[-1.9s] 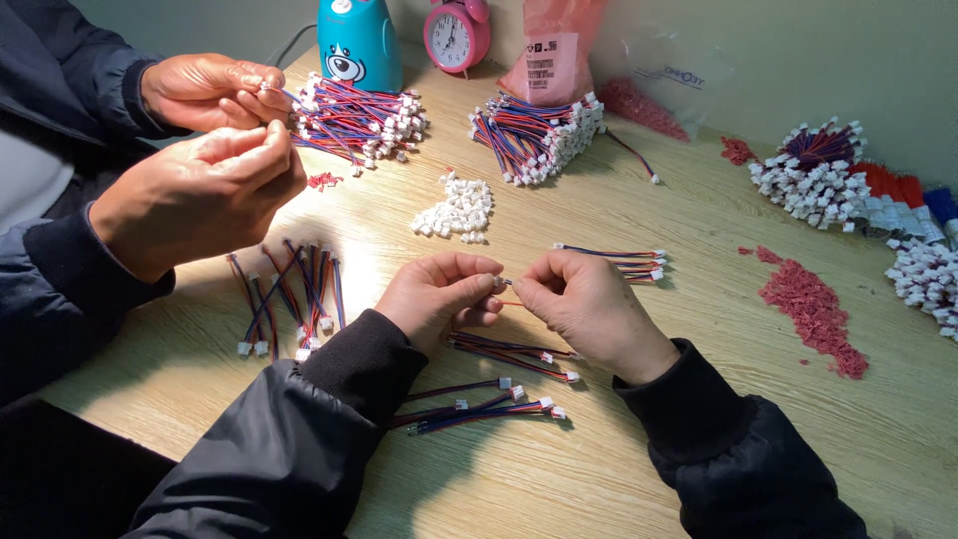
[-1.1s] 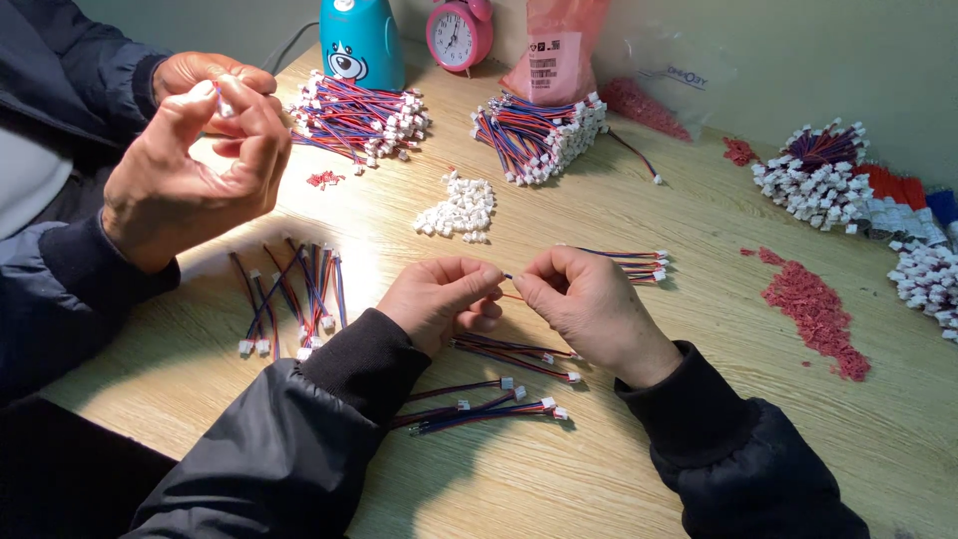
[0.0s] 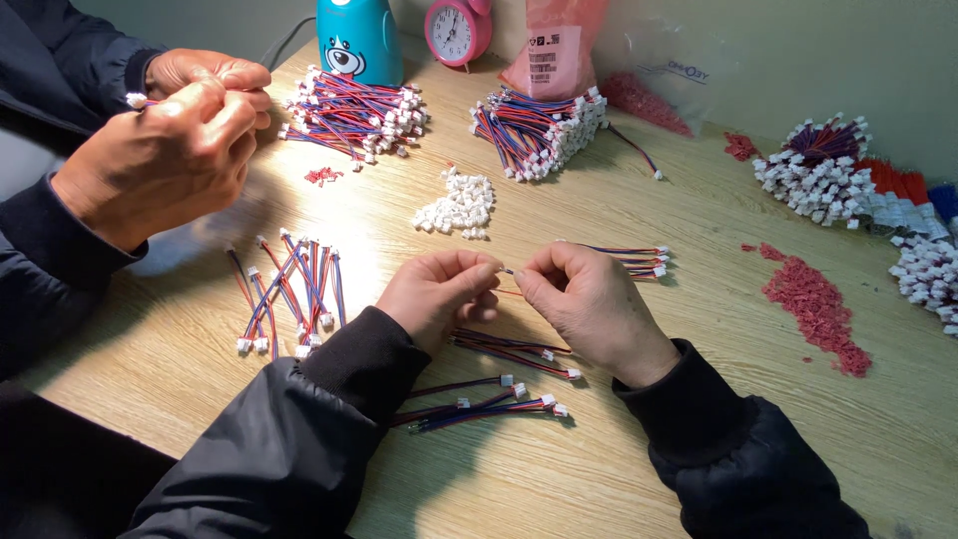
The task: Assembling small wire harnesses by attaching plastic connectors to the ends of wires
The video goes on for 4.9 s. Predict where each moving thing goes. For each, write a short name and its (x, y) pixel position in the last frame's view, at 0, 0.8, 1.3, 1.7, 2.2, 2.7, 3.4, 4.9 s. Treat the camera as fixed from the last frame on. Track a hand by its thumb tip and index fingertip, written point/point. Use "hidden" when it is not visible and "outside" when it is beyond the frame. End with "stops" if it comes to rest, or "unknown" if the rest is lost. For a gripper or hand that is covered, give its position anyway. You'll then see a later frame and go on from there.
red, blue and black wire harness: (509, 273) (506, 279) (511, 281) (509, 289) (506, 275) (509, 276) (511, 275) (585, 287)
small white plastic connector: hidden (497, 276) (500, 279) (502, 282) (500, 273) (495, 273) (498, 274) (545, 268)
left hand: (496, 269)/(499, 269) (491, 273)/(501, 262) (496, 278)/(502, 264) (499, 284)/(505, 271) (497, 273)/(503, 262) (489, 270)/(496, 261) (493, 272)/(500, 263) (452, 395)/(444, 394)
right hand: (522, 277)/(525, 281) (520, 283)/(523, 287) (523, 286)/(525, 291) (517, 287)/(522, 293) (521, 276)/(516, 279) (510, 282)/(511, 280) (518, 278)/(528, 285) (585, 312)/(588, 286)

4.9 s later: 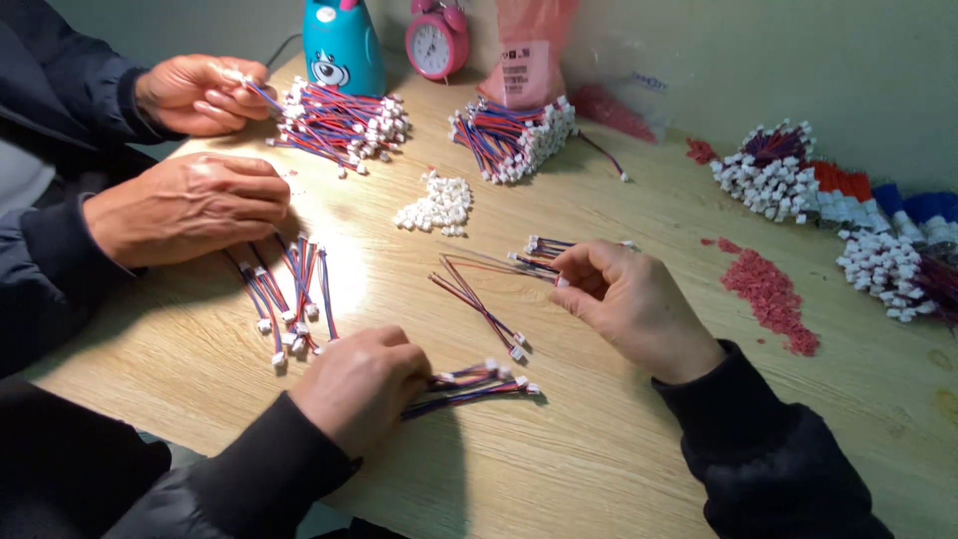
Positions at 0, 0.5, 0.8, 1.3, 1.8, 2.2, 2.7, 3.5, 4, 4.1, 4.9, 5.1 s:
red, blue and black wire harness: (506, 268) (491, 295) (513, 266) (534, 300) (515, 286) (479, 284) (479, 273) (476, 261) (473, 266) (473, 265) (474, 272) (475, 276)
pair of loose wire harnesses: (482, 310) (507, 342) (507, 354) (473, 346) stops
left hand: (431, 380)/(424, 379) (488, 355)/(498, 322) (476, 353)/(499, 333) (526, 302)/(524, 314) (461, 287)/(465, 287) (475, 290)/(476, 289) (470, 276)/(470, 272) (462, 265)/(461, 270) (464, 266)/(464, 271) (462, 260)/(466, 272) (471, 271)/(470, 276) (469, 277)/(467, 281)
right hand: (553, 297)/(554, 273) (539, 312)/(534, 299) (568, 286)/(562, 261) (543, 300)/(528, 272) (567, 298)/(566, 282) (479, 281)/(482, 289) (491, 276)/(495, 284) (486, 259)/(484, 258) (482, 269)/(475, 266) (486, 267)/(480, 266) (482, 275)/(482, 277) (485, 282)/(485, 283)

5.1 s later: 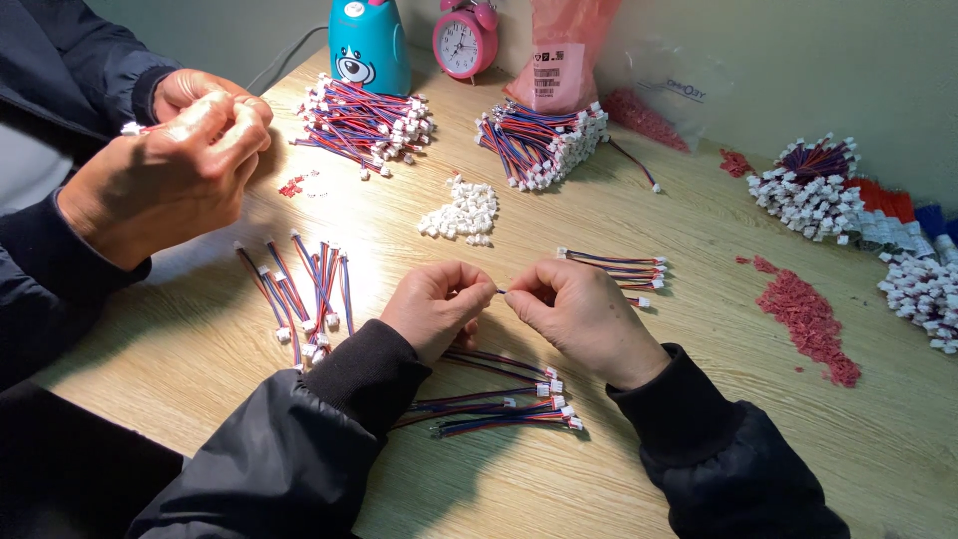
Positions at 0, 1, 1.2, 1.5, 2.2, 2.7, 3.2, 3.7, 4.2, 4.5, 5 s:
red, blue and black wire harness: (500, 290) (527, 268) (526, 267) (521, 274) (506, 281) stops
left hand: (494, 290)/(491, 294) (483, 245)/(478, 243) (485, 241)/(476, 242) (490, 261)/(482, 267) (490, 271)/(493, 287) (493, 273)/(493, 286) (489, 272)/(495, 286) (490, 271)/(497, 287) (490, 274)/(495, 288) (493, 274)/(495, 288) (497, 277)/(497, 286)
right hand: (512, 299)/(512, 299) (541, 274)/(541, 278) (541, 274)/(540, 280) (536, 280)/(532, 281) (522, 286)/(522, 290) stops

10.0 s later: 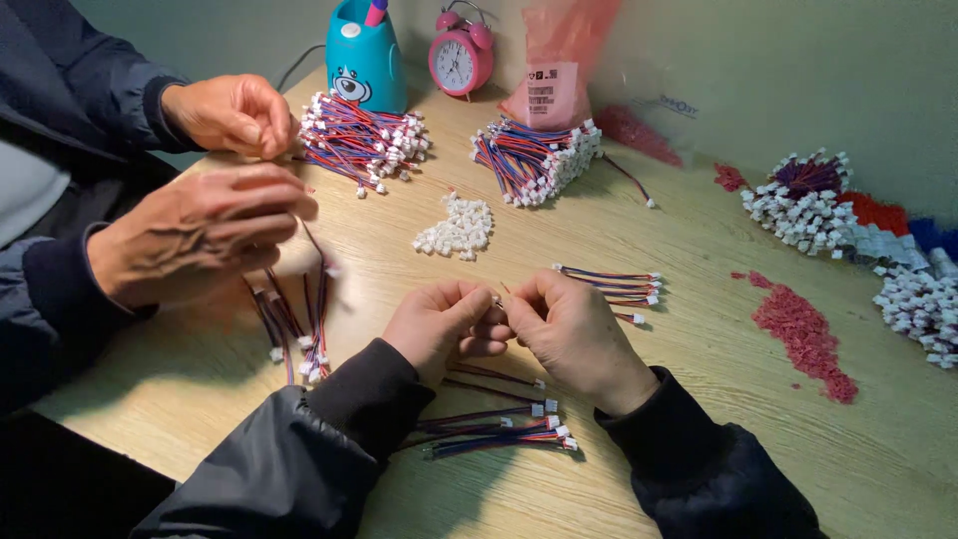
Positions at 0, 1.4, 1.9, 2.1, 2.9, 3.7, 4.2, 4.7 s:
red, blue and black wire harness: (501, 296) (502, 296) (504, 298) (505, 302) (525, 307) (508, 302) stops
right hand: (511, 303)/(509, 313) (507, 302)/(510, 307) (509, 305)/(509, 311) (509, 311)/(510, 315) (534, 275)/(530, 259) (500, 310)/(488, 291) (504, 303)/(500, 308) (507, 302)/(513, 307)

